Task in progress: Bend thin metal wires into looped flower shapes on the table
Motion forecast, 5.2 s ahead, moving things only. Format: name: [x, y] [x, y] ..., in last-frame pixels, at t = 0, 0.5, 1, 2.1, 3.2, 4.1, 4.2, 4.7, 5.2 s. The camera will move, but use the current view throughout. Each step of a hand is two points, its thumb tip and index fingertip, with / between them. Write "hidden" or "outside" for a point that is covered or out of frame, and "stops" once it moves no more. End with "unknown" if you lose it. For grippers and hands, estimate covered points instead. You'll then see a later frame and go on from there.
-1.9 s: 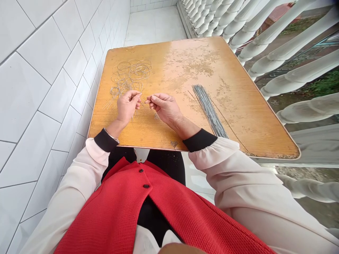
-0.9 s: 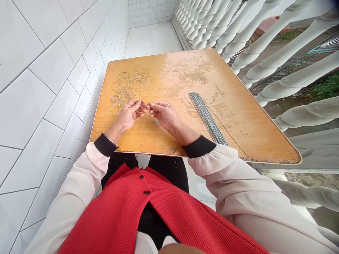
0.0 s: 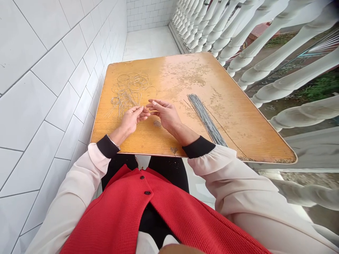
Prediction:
thin looped metal wire: hidden hidden hidden hidden hidden [169, 125] [168, 124] [173, 127] [173, 118]
left hand: [144, 107]/[145, 109] [140, 102]/[140, 106] [137, 101]/[137, 101] [140, 108]/[142, 106] [140, 110]/[143, 108] [150, 118]/[154, 115] [153, 120]/[157, 116] [165, 119]/[166, 122] [160, 115]/[162, 118]
right hand: [149, 102]/[149, 103] [147, 109]/[149, 112] [155, 100]/[156, 102] unknown

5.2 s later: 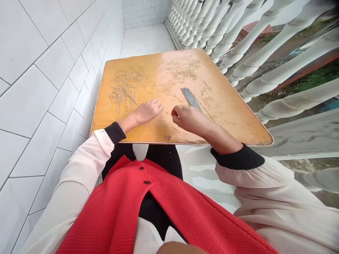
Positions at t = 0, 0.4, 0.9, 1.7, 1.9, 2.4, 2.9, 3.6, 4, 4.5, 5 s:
thin looped metal wire: [167, 111] [145, 96] [146, 94] [147, 93] [147, 92] [149, 90] [150, 91] [151, 94] [150, 94] [150, 95] [149, 97]
left hand: [155, 108]/[157, 112] [132, 94]/[136, 99] [130, 94]/[136, 97] [136, 94]/[139, 98] [139, 92]/[141, 95] [143, 90]/[146, 91] [146, 92]/[147, 92] [148, 97]/[150, 97] [146, 95]/[147, 95] [145, 96]/[147, 96] [147, 99]/[147, 97]

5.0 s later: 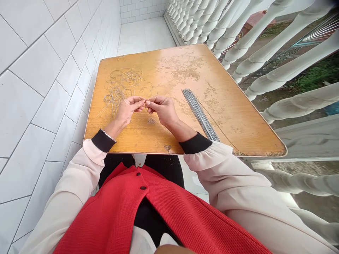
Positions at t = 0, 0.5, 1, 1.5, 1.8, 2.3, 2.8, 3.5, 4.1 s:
thin looped metal wire: [146, 100] [146, 99] [144, 97] [144, 99] [146, 97] [146, 100] [135, 105] [139, 102] [147, 101]
left hand: [144, 101]/[144, 100] [145, 101]/[144, 99] [141, 101]/[140, 102] [144, 102]/[143, 102] [143, 100]/[144, 102] [148, 107]/[147, 108] [132, 93]/[131, 94] [134, 93]/[132, 95] [143, 103]/[141, 104]
right hand: [143, 103]/[146, 105] [144, 101]/[148, 103] [146, 103]/[146, 101] [144, 104]/[145, 103] [146, 101]/[148, 100] [146, 102]/[146, 99] [136, 113]/[137, 113] [143, 108]/[145, 108] [149, 101]/[152, 96]

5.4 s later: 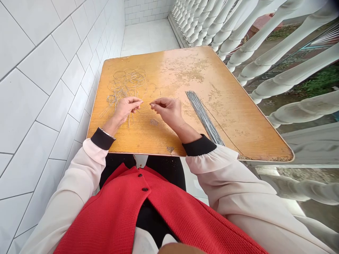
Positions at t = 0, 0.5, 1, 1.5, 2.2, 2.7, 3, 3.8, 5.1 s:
thin looped metal wire: [147, 99] [147, 99] [146, 101] [146, 101] [146, 101] [147, 101] [151, 101] [154, 103] [147, 100]
left hand: [142, 102]/[142, 104] [142, 101]/[142, 103] [142, 101]/[141, 104] [141, 100]/[144, 103] [140, 101]/[142, 103] [143, 104]/[144, 107] [146, 108]/[148, 110] [149, 108]/[151, 111] [143, 99]/[146, 103]
right hand: [151, 105]/[151, 107] [151, 102]/[151, 104] [145, 108]/[149, 112] [148, 106]/[148, 109] [148, 112]/[149, 107] [148, 108]/[151, 110] [157, 94]/[155, 96] [160, 94]/[157, 97] [145, 96]/[149, 100]

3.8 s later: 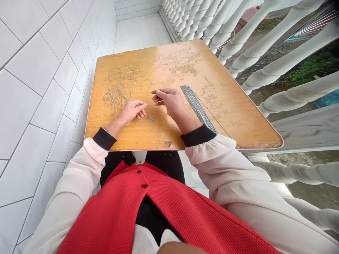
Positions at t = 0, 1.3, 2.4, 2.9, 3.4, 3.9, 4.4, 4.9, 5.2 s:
thin looped metal wire: [150, 99] [142, 96] [147, 97] [146, 99] [154, 88] [151, 86] [150, 89] stops
left hand: [146, 105]/[147, 107] [139, 96]/[142, 99] [144, 106]/[144, 106] [140, 104]/[141, 105] [148, 90]/[149, 90] [146, 91]/[144, 93] [138, 98]/[138, 100] [132, 81]/[135, 84] [125, 101]/[125, 95]
right hand: [155, 90]/[152, 94] [141, 92]/[145, 97] [146, 87]/[148, 92] [146, 102]/[149, 108] [159, 93]/[155, 95] [159, 92]/[155, 95] [157, 98]/[155, 102] [160, 104]/[158, 106] [148, 123]/[144, 120]

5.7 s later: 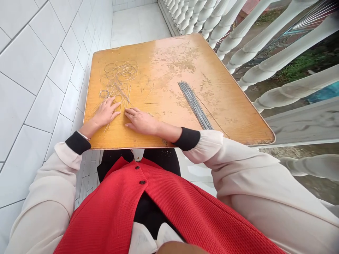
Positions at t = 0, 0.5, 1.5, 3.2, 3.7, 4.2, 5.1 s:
thin straight metal wire: hidden hidden [203, 105] hidden [195, 112] [163, 120] [162, 118]
left hand: [119, 112]/[120, 103] [114, 106]/[116, 100] [140, 111]/[142, 111] [131, 96]/[132, 104] [135, 100]/[138, 102] [161, 119]/[161, 122] [157, 116]/[158, 119]
right hand: [126, 125]/[125, 115] [168, 104]/[161, 106] [204, 101]/[204, 105] unknown

